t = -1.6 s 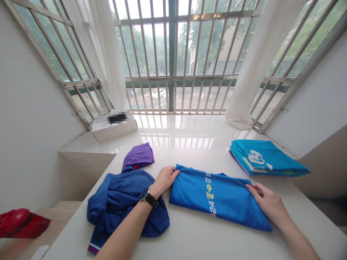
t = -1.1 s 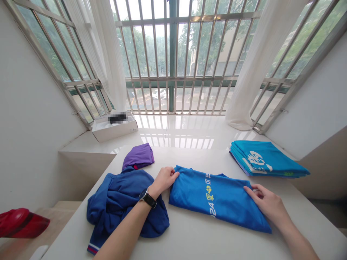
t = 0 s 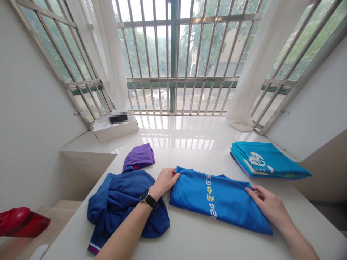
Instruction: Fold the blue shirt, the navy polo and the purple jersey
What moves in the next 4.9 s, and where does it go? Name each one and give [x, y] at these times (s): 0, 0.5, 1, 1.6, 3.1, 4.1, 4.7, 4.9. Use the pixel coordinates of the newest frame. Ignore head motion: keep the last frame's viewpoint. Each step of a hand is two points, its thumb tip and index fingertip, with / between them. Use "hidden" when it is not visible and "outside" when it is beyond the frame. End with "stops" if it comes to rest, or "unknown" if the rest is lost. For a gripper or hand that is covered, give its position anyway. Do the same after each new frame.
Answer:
bright blue T-shirt with white and yellow lettering: [214, 197] [213, 197] [213, 197] [214, 197] [213, 197] [213, 197] [207, 192] [201, 186]
left hand: [179, 173]/[175, 179] [179, 174]/[175, 179] [179, 174]/[175, 179] [179, 174]/[175, 179] [179, 173]/[175, 179] [179, 172]/[176, 178] [174, 170]/[172, 175] [169, 167]/[167, 171]
right hand: [247, 189]/[249, 191] [247, 189]/[249, 192] [246, 189]/[249, 191] [246, 189]/[249, 191] [247, 189]/[249, 192] [246, 189]/[249, 192] [240, 186]/[242, 188] [229, 176]/[232, 181]

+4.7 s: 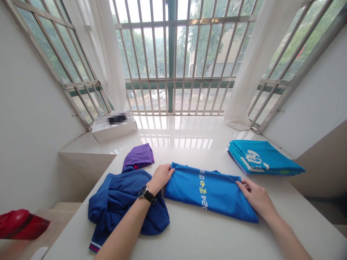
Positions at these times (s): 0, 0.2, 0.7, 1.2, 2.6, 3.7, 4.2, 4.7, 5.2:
bright blue T-shirt with white and yellow lettering: [206, 189] [200, 184] [200, 183] [200, 184] [199, 183] [200, 175] stops
left hand: [173, 169]/[171, 174] [168, 167]/[166, 170] [169, 167]/[167, 170] [169, 166]/[166, 170] [167, 163]/[165, 167] [168, 166]/[165, 161] [192, 174]/[186, 161] [202, 183]/[191, 163] [198, 175]/[195, 162]
right hand: [237, 183]/[239, 185] [227, 174]/[230, 179] [224, 172]/[230, 179] [224, 174]/[231, 180] [226, 169]/[230, 178] [231, 169]/[231, 168] [211, 174]/[219, 163] [199, 187]/[202, 165] [199, 179]/[198, 165]

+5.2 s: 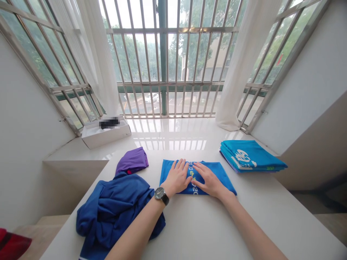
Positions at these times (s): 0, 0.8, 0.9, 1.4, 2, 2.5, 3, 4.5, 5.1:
left hand: [192, 177]/[188, 164] [187, 172]/[182, 160] [187, 172]/[182, 160] [186, 176]/[180, 165] [184, 180]/[178, 166] [181, 178]/[174, 173] [163, 170]/[162, 165] [165, 169]/[160, 173] [165, 171]/[161, 174]
right hand: [193, 181]/[192, 166] [204, 175]/[214, 163] [205, 175]/[215, 164] [205, 176]/[205, 166] [204, 178]/[205, 170] [213, 170]/[220, 166] [214, 167]/[216, 164] [217, 167]/[219, 170] [218, 174]/[227, 179]

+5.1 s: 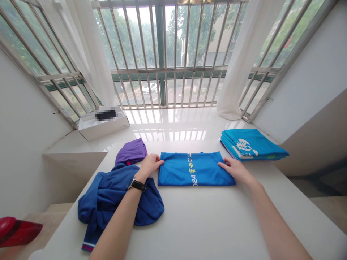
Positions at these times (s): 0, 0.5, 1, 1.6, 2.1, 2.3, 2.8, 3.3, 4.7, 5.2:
bright blue T-shirt with white and yellow lettering: [194, 169] [194, 169] [192, 164] [193, 163] [193, 162] [194, 162] [194, 163] [192, 162] [192, 165] [199, 181]
left hand: [165, 161]/[161, 164] [166, 169]/[158, 170] [166, 170]/[156, 174] [166, 172]/[156, 175] [166, 170]/[157, 172] [165, 173]/[156, 174] [166, 171]/[157, 171] [182, 169]/[175, 155] [184, 163]/[175, 151] [188, 175]/[183, 158]
right hand: [218, 163]/[227, 168] [220, 170]/[230, 173] [221, 168]/[232, 173] [221, 171]/[232, 174] [224, 174]/[235, 175] [225, 174]/[235, 176] [228, 173]/[234, 174] [201, 169]/[207, 154] [202, 163]/[208, 152] [211, 181]/[223, 169]

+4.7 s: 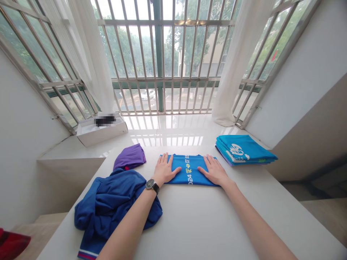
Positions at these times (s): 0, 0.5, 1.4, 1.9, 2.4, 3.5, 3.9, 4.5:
bright blue T-shirt with white and yellow lettering: [189, 170] [196, 185] [201, 199] [202, 213] [200, 243] [191, 200] stops
left hand: [181, 168]/[173, 156] [185, 179]/[180, 162] outside/[230, 220] outside/[230, 257] outside [176, 187]/[175, 181] [175, 188]/[178, 177] [175, 182]/[173, 179]
right hand: [198, 168]/[204, 157] [207, 185]/[218, 173] [232, 244]/[223, 220] outside/[234, 258] unknown

